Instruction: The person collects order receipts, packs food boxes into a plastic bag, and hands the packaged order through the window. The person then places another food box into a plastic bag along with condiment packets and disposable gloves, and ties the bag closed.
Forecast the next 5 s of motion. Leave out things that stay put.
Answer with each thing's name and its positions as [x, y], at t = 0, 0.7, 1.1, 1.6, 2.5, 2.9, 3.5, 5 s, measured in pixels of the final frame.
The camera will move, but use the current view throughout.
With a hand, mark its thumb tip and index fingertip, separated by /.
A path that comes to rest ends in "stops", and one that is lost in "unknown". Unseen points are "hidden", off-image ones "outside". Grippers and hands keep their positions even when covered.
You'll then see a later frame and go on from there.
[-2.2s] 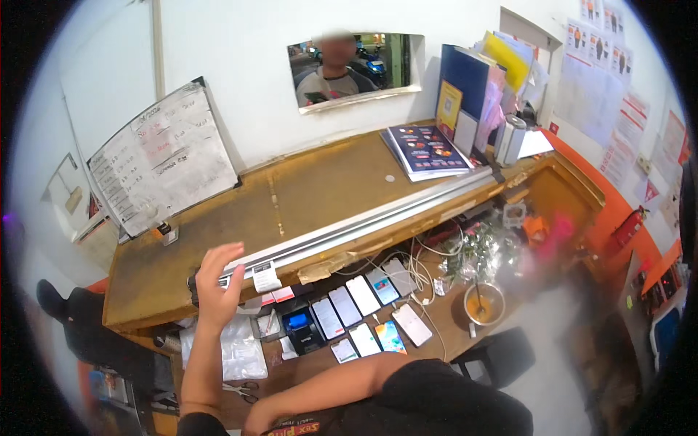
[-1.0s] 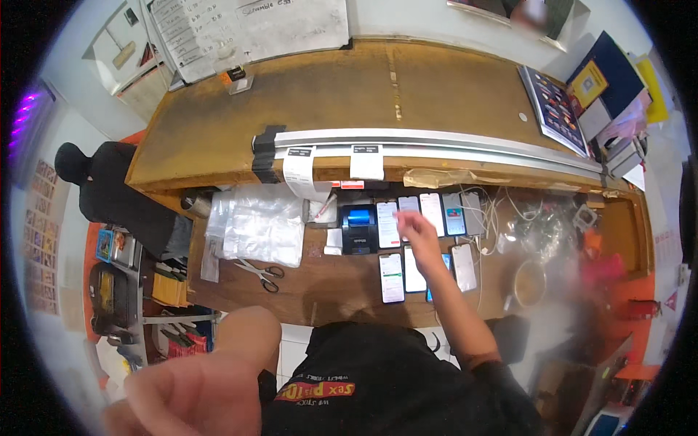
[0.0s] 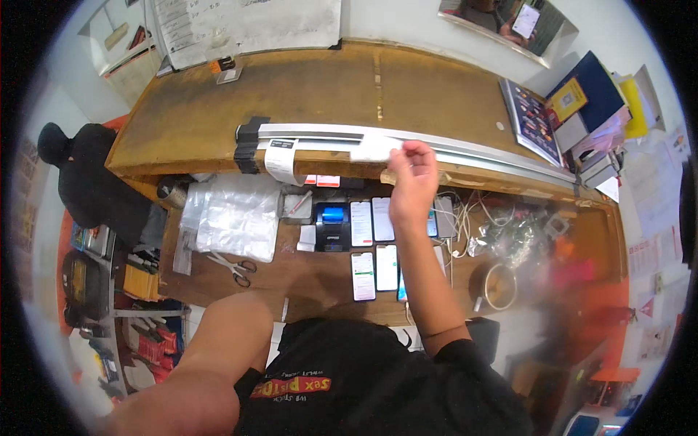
white order receipt: [377, 147] [437, 80] [461, 45] [434, 56] [422, 163] [412, 180] [416, 191] [413, 169]
left hand: outside outside outside [305, 228]/[296, 224] [423, 139]/[423, 115] [413, 160]/[420, 143] [419, 171]/[417, 152] [242, 222]/[240, 221]
right hand: [396, 147]/[406, 140] [455, 71]/[453, 66] [469, 39]/[469, 35] [473, 62]/[475, 53] [414, 190]/[420, 171] [404, 206]/[407, 193] [407, 224]/[405, 220] [400, 268]/[401, 263]

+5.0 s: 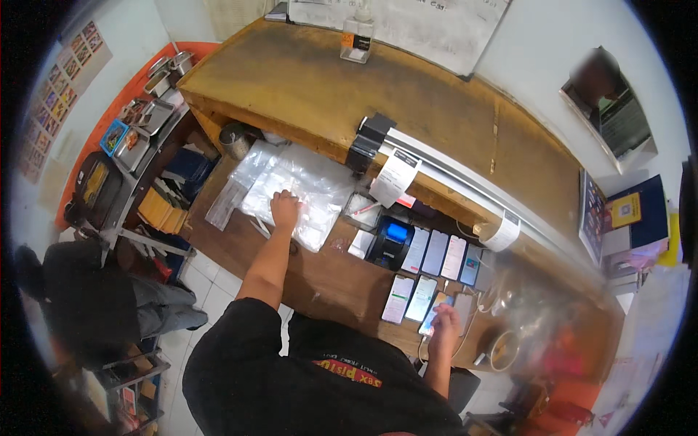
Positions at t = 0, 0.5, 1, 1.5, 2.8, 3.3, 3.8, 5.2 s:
clear plastic carrier bag: [297, 196] [298, 201] [296, 199] [294, 196] [402, 306] [391, 294] [366, 298] [422, 303]
left hand: [298, 200]/[296, 198] [289, 190]/[291, 190] [287, 165]/[280, 168] [258, 160]/[251, 179] [341, 264]/[348, 264] [379, 286]/[378, 279] [338, 261]/[340, 263] [381, 287]/[380, 289]
right hand: [441, 308]/[442, 303] [430, 296]/[429, 294] [432, 306]/[431, 303] [421, 302]/[420, 300] [460, 318]/[445, 314] [421, 304]/[417, 302] [404, 308]/[412, 315] [468, 309]/[471, 313]

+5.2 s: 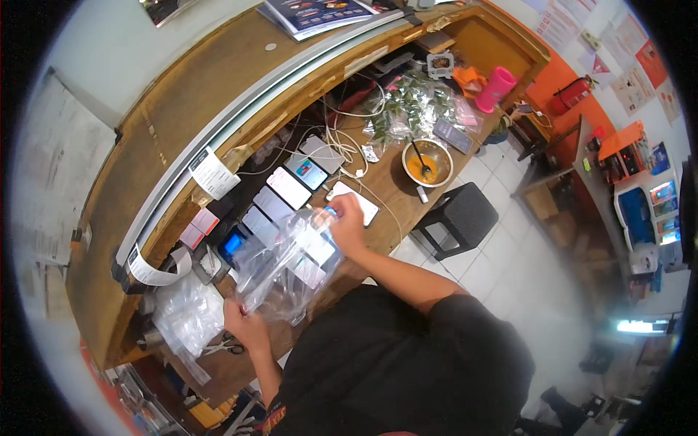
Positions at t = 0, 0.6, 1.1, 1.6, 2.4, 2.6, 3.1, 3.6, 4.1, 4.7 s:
clear plastic carrier bag: [286, 265] [264, 270] [289, 312] [304, 312] [276, 338] [268, 336] stops
clear disposable glove: hidden hidden hidden hidden hidden [191, 278] [219, 284] [229, 283] [240, 290] [257, 296]
clear disposable glove: hidden hidden hidden hidden hidden hidden [218, 293] [212, 296] [212, 283] [237, 284]
left hand: [248, 301]/[246, 304] [235, 323]/[233, 326] [258, 337]/[257, 333] [271, 339]/[271, 336] [257, 363]/[240, 366] [236, 360]/[223, 361] [207, 295]/[206, 288] [203, 317]/[202, 315] [223, 307]/[222, 306] [231, 310]/[218, 302]
right hand: [324, 211]/[330, 209] [317, 214]/[330, 218] [317, 272]/[312, 269] [324, 272]/[315, 269] [198, 274]/[191, 272] [189, 271]/[185, 271] [213, 263]/[215, 261] [233, 272]/[231, 263] [247, 288]/[243, 279] [272, 298]/[266, 293]

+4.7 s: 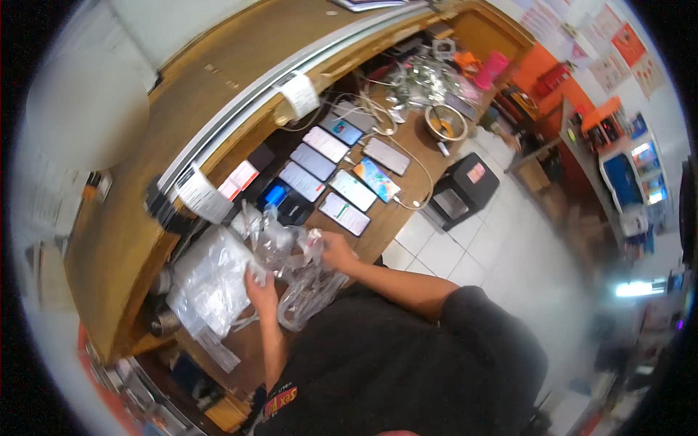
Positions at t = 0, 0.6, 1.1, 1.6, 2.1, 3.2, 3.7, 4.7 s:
clear plastic carrier bag: [314, 294] [318, 266] [313, 275] [316, 274] [292, 283] [304, 277] stops
clear disposable glove: [300, 249] [301, 272] hidden hidden hidden hidden hidden hidden
left hand: [268, 272]/[252, 267] [300, 298]/[295, 294] [281, 295]/[275, 294] [279, 291]/[271, 292] [245, 292]/[232, 287] [393, 285]/[391, 282] [423, 294]/[419, 294] [393, 324]/[390, 321]
right hand: [317, 248]/[310, 244] [302, 280]/[304, 278] [307, 285]/[307, 283] [314, 289]/[315, 287] [313, 264]/[315, 262] [440, 297]/[439, 298] [465, 295]/[468, 296] [421, 299]/[417, 301]

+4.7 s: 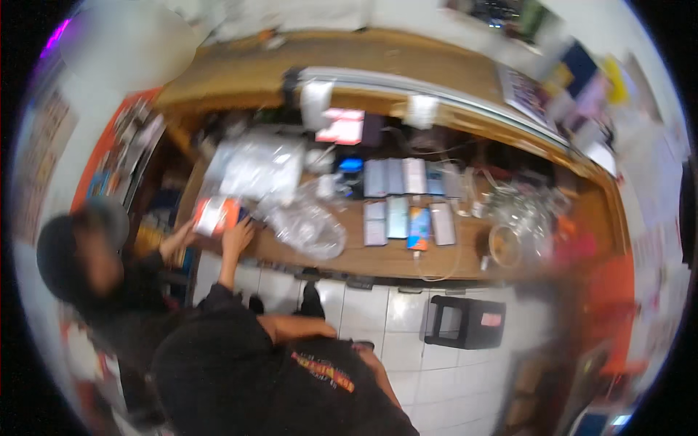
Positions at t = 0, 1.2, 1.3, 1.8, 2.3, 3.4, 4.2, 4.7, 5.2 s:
clear plastic carrier bag: [308, 228] [308, 228] [308, 228] [308, 228] [308, 228] [302, 224] [296, 213] stops
orange food box with receipt: [216, 217] [224, 229] [224, 230] [275, 215] [307, 231] [298, 224] stops
left hand: [315, 332]/[315, 330] [203, 224]/[210, 224] [203, 232]/[210, 232] [239, 213]/[240, 204] [280, 217]/[281, 218] [274, 202]/[275, 199] [265, 198]/[271, 203] [257, 200]/[262, 204] [263, 199]/[267, 203]
right hand: [352, 346]/[348, 345] [234, 228]/[241, 226] [233, 233]/[237, 231] [300, 226]/[312, 207] [325, 234]/[330, 226] [332, 231]/[340, 226] [335, 222]/[340, 222] [403, 189]/[404, 191] [407, 185]/[408, 188]

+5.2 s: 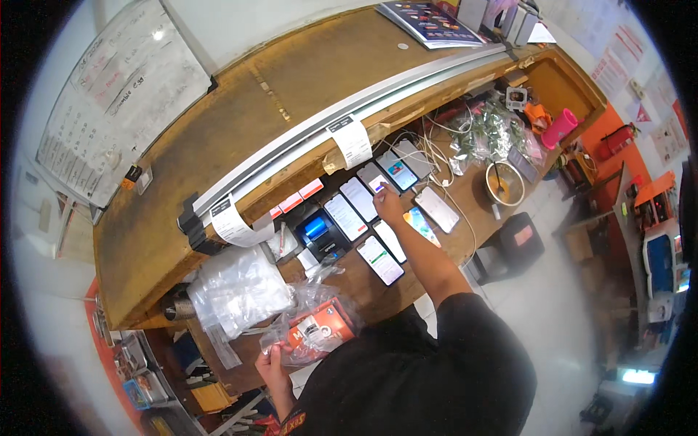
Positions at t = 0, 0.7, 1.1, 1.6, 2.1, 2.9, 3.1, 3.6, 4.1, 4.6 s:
clear plastic carrier bag: [311, 327] [325, 351] [320, 346] [324, 334] [332, 327] [310, 333] [317, 324] [324, 325] [316, 328] [319, 319]
left hand: [276, 344]/[281, 341] [262, 329]/[265, 325] [252, 326]/[253, 318] [293, 314]/[286, 307] [327, 323]/[312, 301] [322, 322]/[321, 316] [320, 320]/[318, 312] [319, 322]/[312, 323] [328, 323]/[315, 316] [329, 301]/[325, 299]
right hand: [377, 196]/[379, 197] [290, 315]/[296, 313] [292, 307]/[294, 297] [301, 325]/[285, 282] [295, 316]/[291, 310] [292, 251]/[285, 250] [272, 242]/[274, 242] [280, 249]/[280, 244] [322, 287]/[319, 285] [333, 293]/[329, 282]

